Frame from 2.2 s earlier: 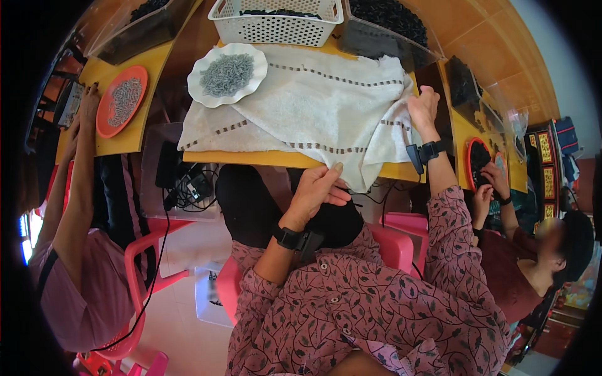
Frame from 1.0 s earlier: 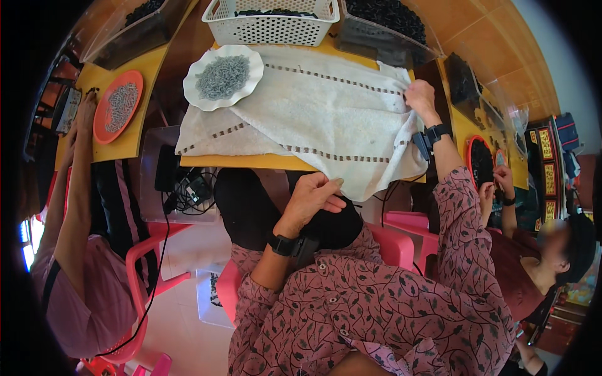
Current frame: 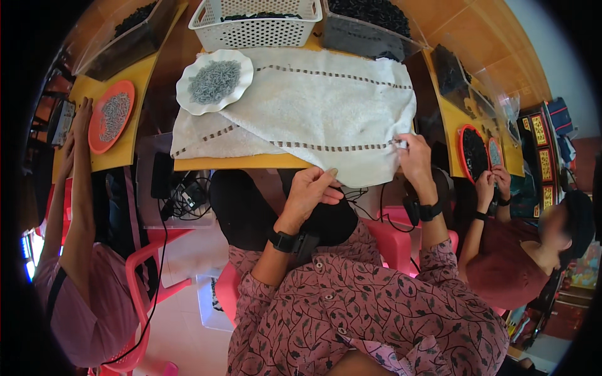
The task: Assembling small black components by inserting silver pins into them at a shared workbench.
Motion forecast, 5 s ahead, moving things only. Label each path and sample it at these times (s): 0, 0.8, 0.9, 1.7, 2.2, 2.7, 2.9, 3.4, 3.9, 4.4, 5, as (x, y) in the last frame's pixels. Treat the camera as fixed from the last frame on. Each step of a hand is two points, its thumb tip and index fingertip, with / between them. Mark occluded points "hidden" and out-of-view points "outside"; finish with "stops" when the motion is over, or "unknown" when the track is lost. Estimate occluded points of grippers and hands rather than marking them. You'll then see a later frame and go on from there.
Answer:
white towel with brown dashed stripes: (301, 111) (295, 115) (295, 117) (289, 122) (288, 115) (297, 114) (297, 115) (297, 114) (294, 116) (293, 118) (308, 120)
white scalloped plate of silver pins: (214, 82) (214, 82) (214, 82) (211, 83) (214, 79) (179, 73) (174, 72) (178, 77) (166, 86) (172, 87) (206, 79)
left hand: (334, 170)/(335, 182) (211, 151)/(204, 161) (208, 153)/(203, 161) (196, 109)/(205, 115) (202, 99)/(207, 101) (163, 105)/(167, 105) (154, 108)/(158, 108) (155, 113)/(159, 113) (144, 124)/(150, 126) (152, 124)/(157, 126) (187, 108)/(191, 108)
right hand: (400, 150)/(400, 136) (335, 173)/(333, 160) (337, 174)/(331, 163) (310, 197)/(306, 185) (277, 166)/(273, 156) (215, 143)/(212, 108) (200, 164)/(195, 119) (202, 115)/(203, 88) (205, 119)/(206, 84) (202, 126)/(199, 88) (240, 132)/(229, 108)

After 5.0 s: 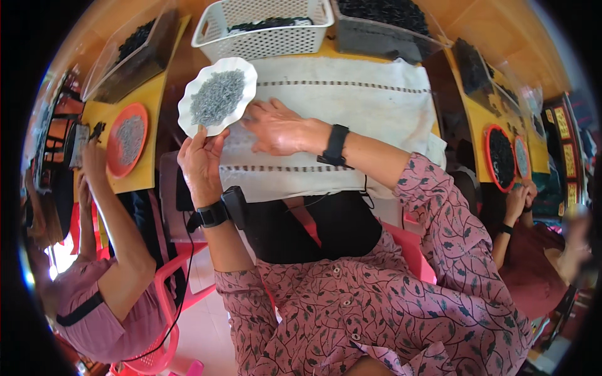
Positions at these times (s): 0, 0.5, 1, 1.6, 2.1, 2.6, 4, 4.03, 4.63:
white towel with brown dashed stripes: (327, 127) (331, 129) (324, 127) (318, 126) (325, 127) (322, 128) (320, 129) (320, 128) (311, 126)
white scalloped plate of silver pins: (217, 97) (230, 99) (238, 96) (237, 94) (239, 95) (232, 98) stops
left hand: (203, 126)/(207, 125) (215, 124)/(217, 123) (221, 121)/(224, 119) (221, 121)/(225, 118) (219, 125)/(220, 125) (253, 159)/(246, 154) (341, 186)/(334, 169) (344, 188)/(337, 168) (338, 189)/(326, 170)
right hand: (258, 145)/(245, 122) (428, 97)/(432, 91) (429, 92)/(434, 94) (424, 78)/(422, 75) (438, 100)/(438, 94) (430, 137)/(433, 136) (391, 92)/(394, 74) (389, 91)/(393, 74) (388, 100)/(399, 73)

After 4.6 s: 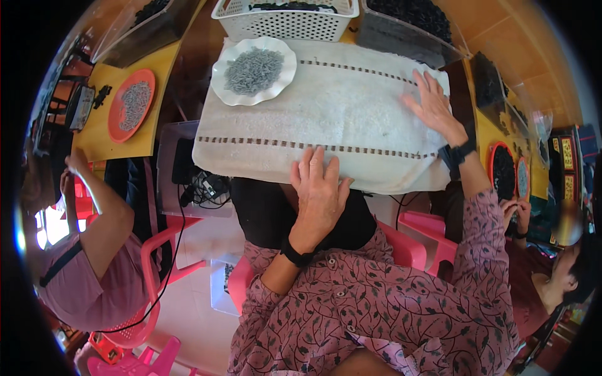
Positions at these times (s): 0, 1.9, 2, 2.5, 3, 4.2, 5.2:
white perforated plastic basket: (285, 16) (285, 16) (285, 16) (285, 16) (281, 9) (271, 2) (271, 2)
clear plastic bin full of black components: (410, 26) (410, 26) (410, 26) (410, 26) (408, 11) stops
left hand: (345, 179)/(336, 158) (230, 124)/(238, 126) (247, 120)/(254, 122) (293, 34)/(300, 42) (290, 9)/(290, 9) (341, 30)/(343, 33) (344, 33)/(344, 36)
right hand: (403, 99)/(416, 75) (427, 371)/(449, 345) (443, 328)/(470, 307) (410, 47)/(406, 26) (410, 44)/(410, 25) (422, 44)/(423, 34) (424, 45)/(425, 39)

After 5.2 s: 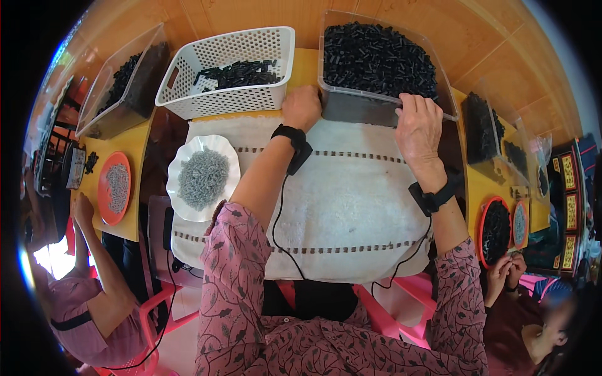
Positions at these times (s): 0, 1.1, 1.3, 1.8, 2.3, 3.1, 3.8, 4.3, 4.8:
clear plastic bin full of black components: (382, 70) (385, 77) (388, 79) (378, 78) (365, 72) (380, 73) (380, 71) (379, 78) (389, 79)
left hand: (314, 97)/(315, 99) (325, 70)/(304, 72) (343, 77)/(329, 93) (330, 85)/(331, 96) (335, 98)/(326, 92) (323, 89)/(329, 88) (317, 105)/(326, 84) (313, 112)/(317, 83) (311, 114)/(313, 83)
right hand: (401, 109)/(402, 101) (404, 105)/(401, 101) (407, 105)/(405, 104) (401, 112)/(403, 103) (432, 101)/(445, 91) (438, 114)/(432, 113) (432, 129)/(431, 117) stops

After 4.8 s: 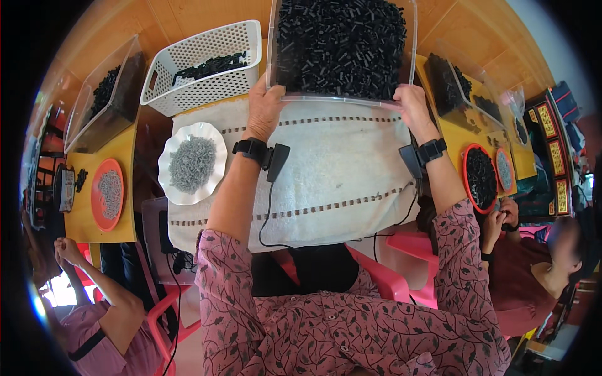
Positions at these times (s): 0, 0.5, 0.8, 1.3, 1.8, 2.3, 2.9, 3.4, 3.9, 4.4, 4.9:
clear plastic bin full of black components: (341, 47) (335, 50) (334, 50) (333, 54) (331, 53) (329, 50) (332, 50) (332, 50) (332, 56) stops
left hand: (279, 91)/(276, 66) (275, 93)/(275, 66) (273, 94)/(274, 66) (271, 91)/(277, 73) (250, 67)/(260, 71) (254, 65)/(260, 67) (253, 69)/(262, 63) (254, 71)/(262, 71) (257, 79)/(263, 83) (254, 77)/(259, 79) (254, 78)/(258, 81)
right hand: (391, 91)/(389, 83) (395, 84)/(397, 73) (402, 74)/(399, 73) (400, 75)/(394, 82) (395, 74)/(389, 79) (396, 76)/(399, 71) (382, 77)/(396, 63) (379, 77)/(395, 64) (375, 81)/(391, 67) (370, 84)/(390, 69) (365, 85)/(384, 68)

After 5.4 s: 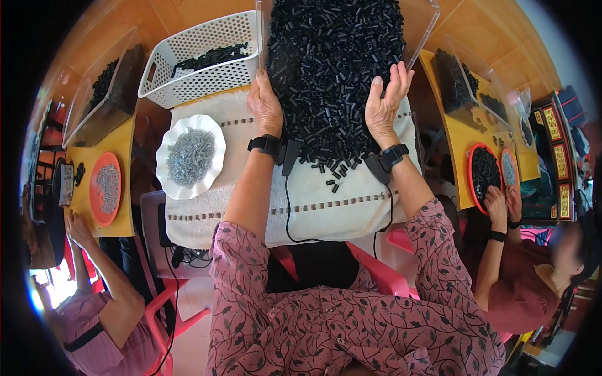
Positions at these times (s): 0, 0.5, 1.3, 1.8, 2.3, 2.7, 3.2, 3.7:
left hand: (258, 68)/(263, 71) (258, 71)/(261, 71) (258, 67)/(262, 69) (257, 65)/(262, 67) (258, 70)/(263, 73) (270, 76)/(263, 80) (279, 83)/(265, 85) (314, 84)/(286, 68)

